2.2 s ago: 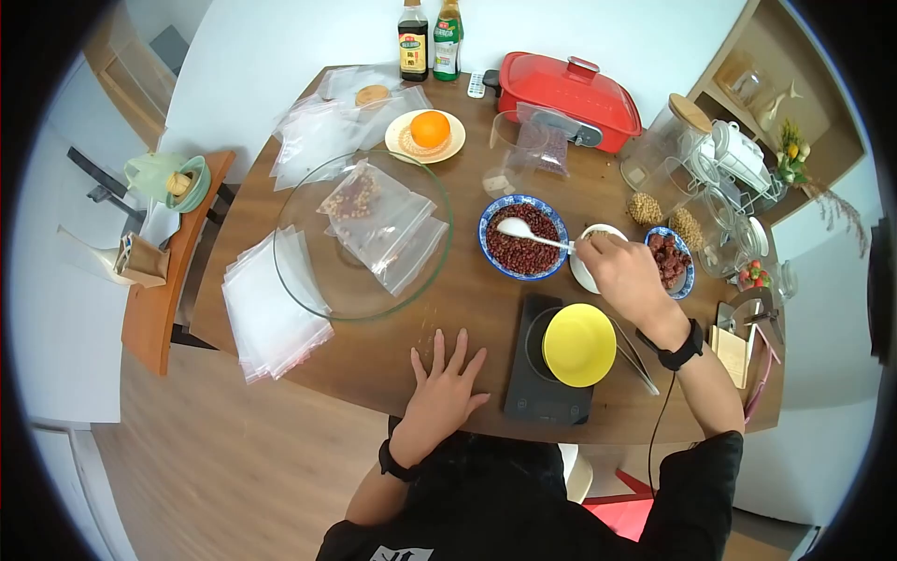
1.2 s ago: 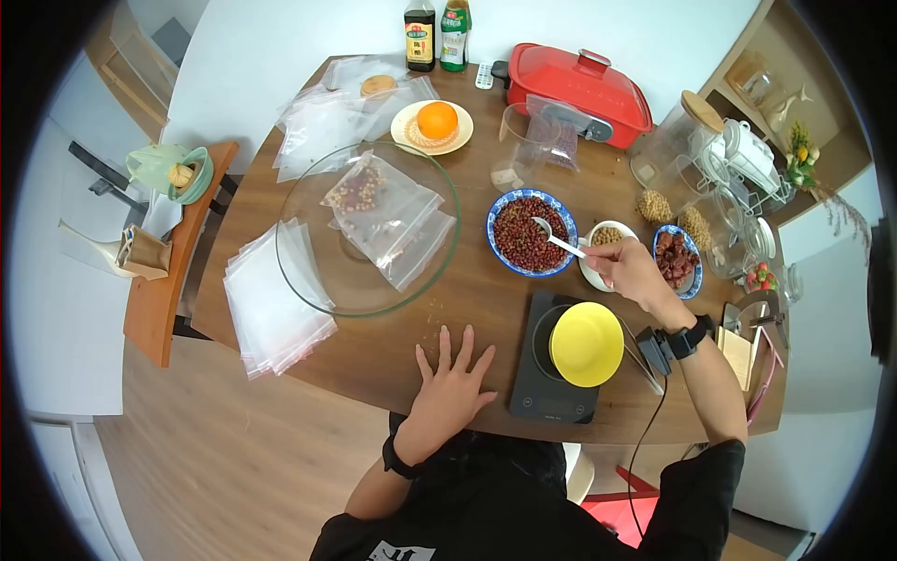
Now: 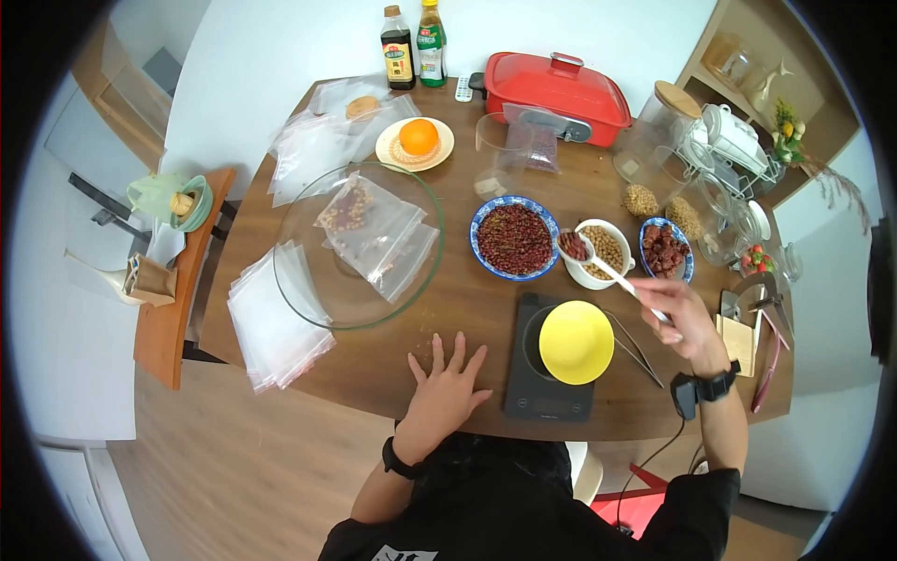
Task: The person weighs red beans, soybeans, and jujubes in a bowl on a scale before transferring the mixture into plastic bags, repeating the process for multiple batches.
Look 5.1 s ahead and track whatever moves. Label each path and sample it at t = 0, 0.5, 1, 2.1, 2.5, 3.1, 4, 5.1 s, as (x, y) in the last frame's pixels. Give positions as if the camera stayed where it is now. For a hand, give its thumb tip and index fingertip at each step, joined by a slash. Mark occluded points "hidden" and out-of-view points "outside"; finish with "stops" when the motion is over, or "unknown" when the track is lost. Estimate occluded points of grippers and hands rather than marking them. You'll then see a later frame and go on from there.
white plastic spoon: (612, 273) (610, 360) (609, 343) (541, 248) (559, 247) (567, 249) (620, 335) (572, 249)
right hand: (642, 291)/(627, 285) (654, 396)/(634, 365) (657, 378)/(636, 350) (586, 269)/(563, 246) (594, 264)/(576, 249) (588, 255)/(577, 254) (663, 365)/(643, 338) (593, 260)/(583, 256)

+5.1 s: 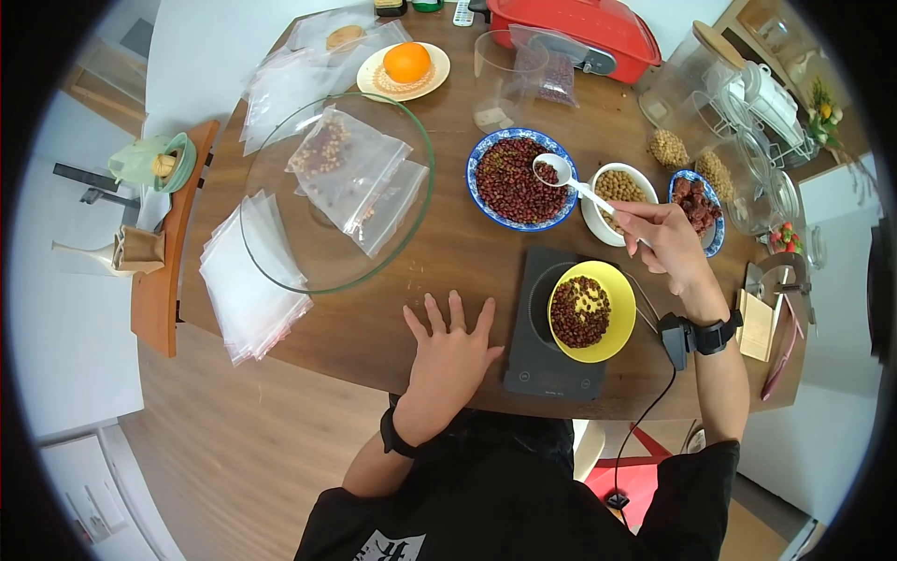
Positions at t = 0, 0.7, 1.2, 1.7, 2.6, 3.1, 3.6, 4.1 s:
white plastic spoon: (594, 198) (646, 321) (645, 219) (660, 234) (649, 320) (652, 235) (644, 237) (682, 262)
right hand: (620, 215)/(607, 208) (698, 361)/(675, 332) (673, 243)/(661, 225) (678, 245)/(666, 238) (696, 363)/(675, 332) (691, 269)/(673, 245) (666, 255)/(657, 247) (706, 286)/(693, 275)

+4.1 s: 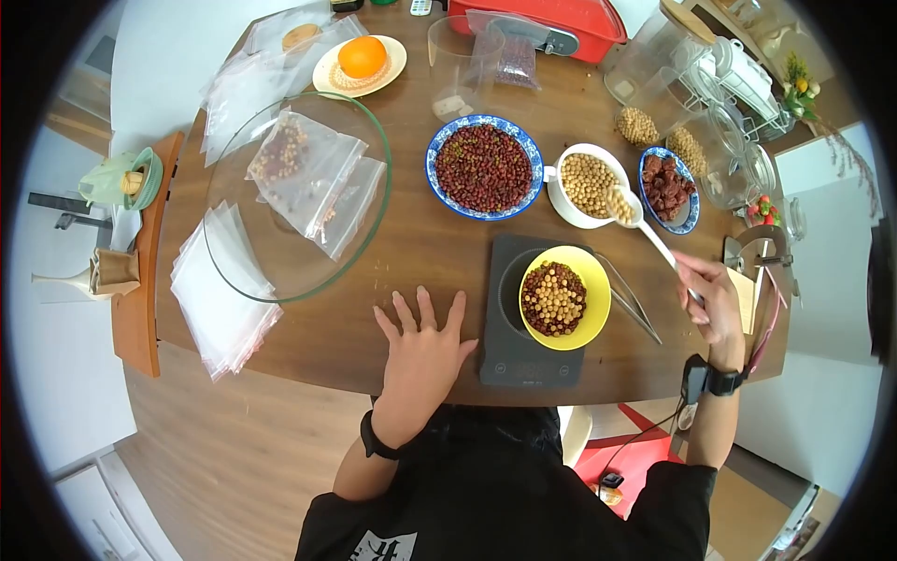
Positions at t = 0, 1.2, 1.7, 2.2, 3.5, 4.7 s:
white plastic spoon: (656, 241) (577, 210) (559, 195) (626, 307) (696, 233) (685, 236)
right hand: (683, 265)/(669, 254) (617, 238)/(606, 219) (588, 210)/(575, 203) (654, 335)/(647, 309) (711, 260)/(708, 244) (698, 259)/(689, 249)

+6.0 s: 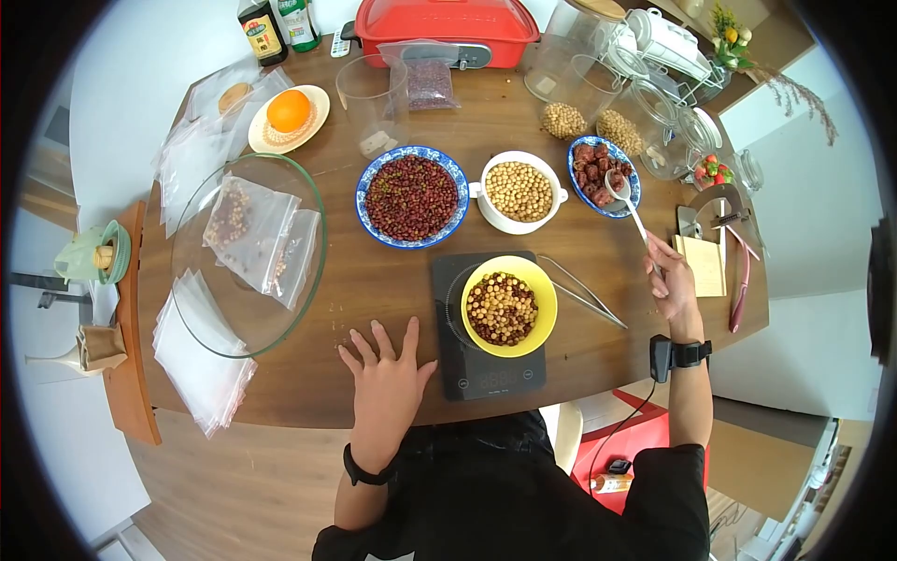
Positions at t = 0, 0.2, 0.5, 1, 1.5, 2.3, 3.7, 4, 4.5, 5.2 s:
white plastic spoon: (636, 220) (645, 222) (596, 298) (648, 224) (635, 217) (625, 219) (568, 314) (548, 327) (634, 219) (627, 218)
right hand: (653, 243)/(641, 233) (663, 249)/(650, 236) (623, 324)/(612, 303) (674, 259)/(668, 239) (652, 239)/(648, 224) (643, 241)/(640, 223) (619, 363)/(592, 329) (601, 374)/(577, 343) (657, 270)/(652, 244) (635, 249)/(633, 219)

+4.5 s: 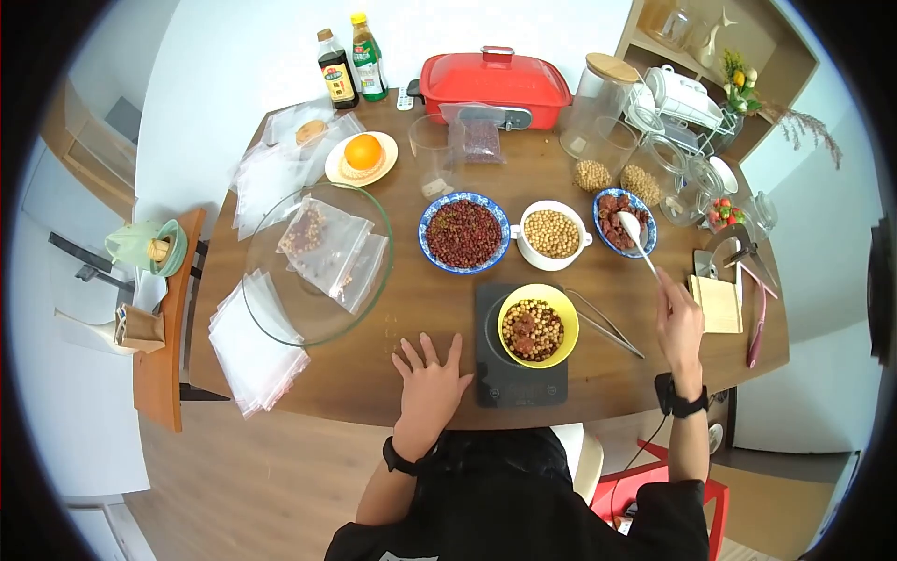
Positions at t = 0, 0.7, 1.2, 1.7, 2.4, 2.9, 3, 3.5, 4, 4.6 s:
clear zip plastic bag: (256, 344) (256, 344) (251, 341) (200, 375) (488, 323) (496, 323) (494, 319) stops
left hand: (467, 375)/(454, 334) (417, 390)/(401, 350) (281, 379)/(260, 360) (204, 404)/(207, 401) (466, 389)/(454, 347) (485, 396)/(482, 360) (478, 395)/(479, 356) (471, 396)/(478, 348) stops
right hand: (664, 296)/(659, 274) (651, 285)/(647, 258) (654, 296)/(663, 263) (657, 301)/(673, 268) (469, 377)/(470, 371) (468, 378)/(474, 365) (469, 383)/(476, 369) (481, 390)/(476, 382) (477, 402)/(474, 382) (481, 395)/(480, 381)

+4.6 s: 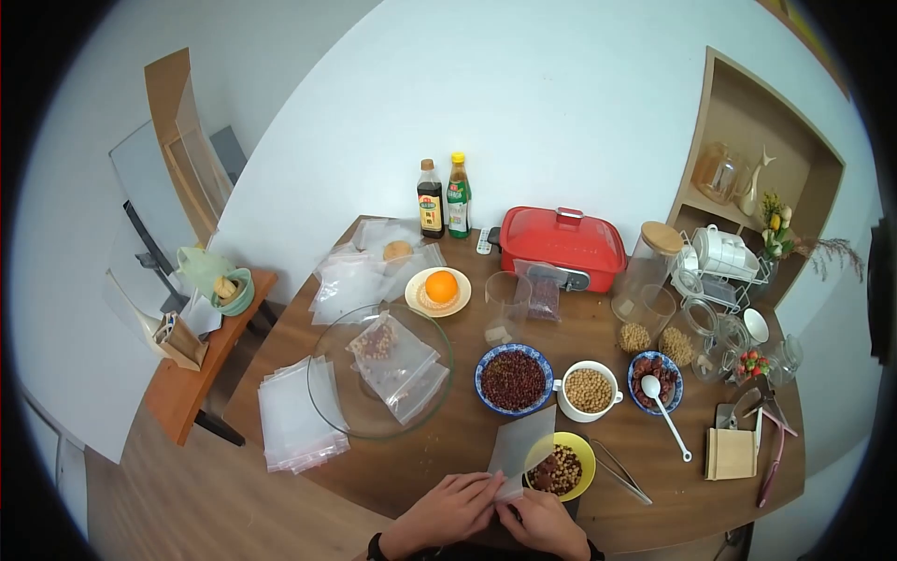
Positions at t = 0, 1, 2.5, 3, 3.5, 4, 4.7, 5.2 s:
yellow bowl: (559, 466) (559, 466) (559, 466) (559, 466) (556, 466) (539, 467) (534, 456) (535, 453)
clear zip plastic bag: (520, 453) (514, 451) (453, 509) (453, 487) (457, 476) (470, 482) stops
left hand: (490, 512)/(502, 475) (488, 516)/(482, 512) (469, 531)/(503, 501) (459, 512)/(471, 476) (463, 501)/(471, 451) (503, 503)/(497, 444) (525, 494)/(500, 434) (528, 489)/(500, 434)
right hand: (498, 511)/(500, 500) (496, 513)/(504, 510) (491, 516)/(475, 491) (545, 481)/(552, 459) (577, 469)/(585, 455) (570, 474)/(574, 445) (558, 477)/(565, 437) (549, 474)/(562, 434)

